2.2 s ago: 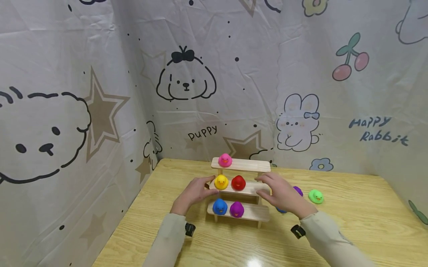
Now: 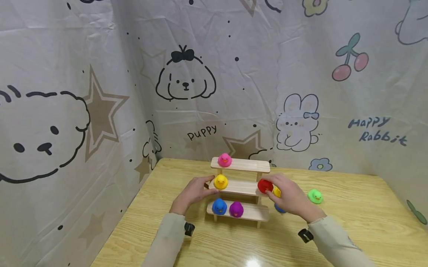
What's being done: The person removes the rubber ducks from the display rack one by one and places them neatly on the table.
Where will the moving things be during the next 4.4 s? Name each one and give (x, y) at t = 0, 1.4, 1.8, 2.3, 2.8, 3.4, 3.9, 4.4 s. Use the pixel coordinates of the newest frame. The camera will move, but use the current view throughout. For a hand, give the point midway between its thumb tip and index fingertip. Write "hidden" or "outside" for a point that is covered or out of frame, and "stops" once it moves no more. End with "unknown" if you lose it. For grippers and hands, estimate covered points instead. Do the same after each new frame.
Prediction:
red rubber duck: (265, 186) (303, 203) (302, 205) stops
right hand: (262, 185) (298, 201) (298, 203) (297, 204) (295, 201) (277, 202) (264, 205) (247, 208)

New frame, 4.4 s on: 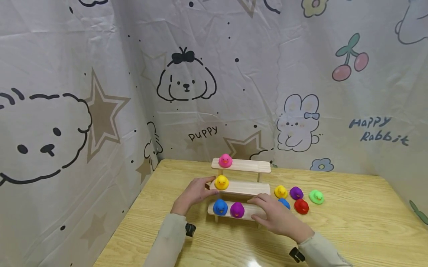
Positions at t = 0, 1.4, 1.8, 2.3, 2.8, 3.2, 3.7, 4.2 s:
magenta-purple rubber duck: (237, 210) (238, 210) (248, 210) (266, 204) (287, 201) (300, 201) (309, 202) (315, 202)
right hand: (248, 208) (236, 209) (244, 208) (263, 203) (282, 199) (296, 199) (305, 199) (309, 201)

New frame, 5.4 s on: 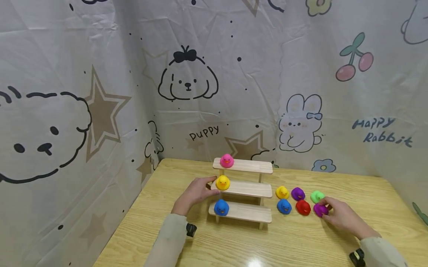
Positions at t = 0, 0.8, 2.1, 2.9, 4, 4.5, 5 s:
right hand: (317, 210) (308, 198) (265, 183) (242, 173) (229, 160) stops

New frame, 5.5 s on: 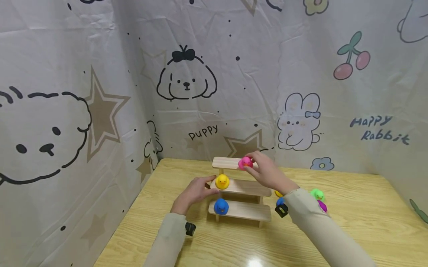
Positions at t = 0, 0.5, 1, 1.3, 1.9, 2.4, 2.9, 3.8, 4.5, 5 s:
pink rubber duck: (245, 163) (264, 169) (282, 178) (290, 189) (294, 207) (290, 218) (287, 221) stops
right hand: (243, 163) (261, 168) (279, 177) (287, 189) (290, 208) (286, 219) (283, 221) (284, 219) (277, 212) (272, 210)

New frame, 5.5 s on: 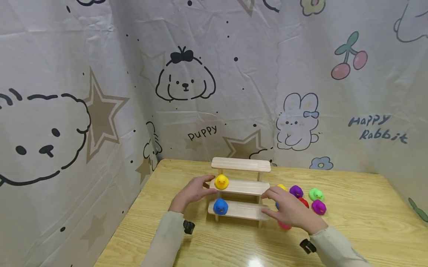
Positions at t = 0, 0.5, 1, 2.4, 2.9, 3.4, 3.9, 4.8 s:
yellow rubber duck: (221, 182) (221, 182) (221, 182) (226, 182) (242, 183) (263, 185) (285, 191) (305, 211)
right hand: (260, 203) (242, 190) (230, 184) (225, 180) (240, 181) (260, 183) (283, 189) (302, 210)

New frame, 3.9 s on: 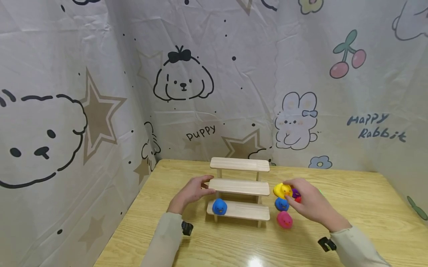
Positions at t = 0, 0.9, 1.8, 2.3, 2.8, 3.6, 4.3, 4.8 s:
yellow rubber duck: (284, 191) (304, 210) (306, 220) stops
right hand: (282, 189) (301, 210) (303, 219) (302, 220) (301, 217) (271, 209) (240, 205) (227, 206)

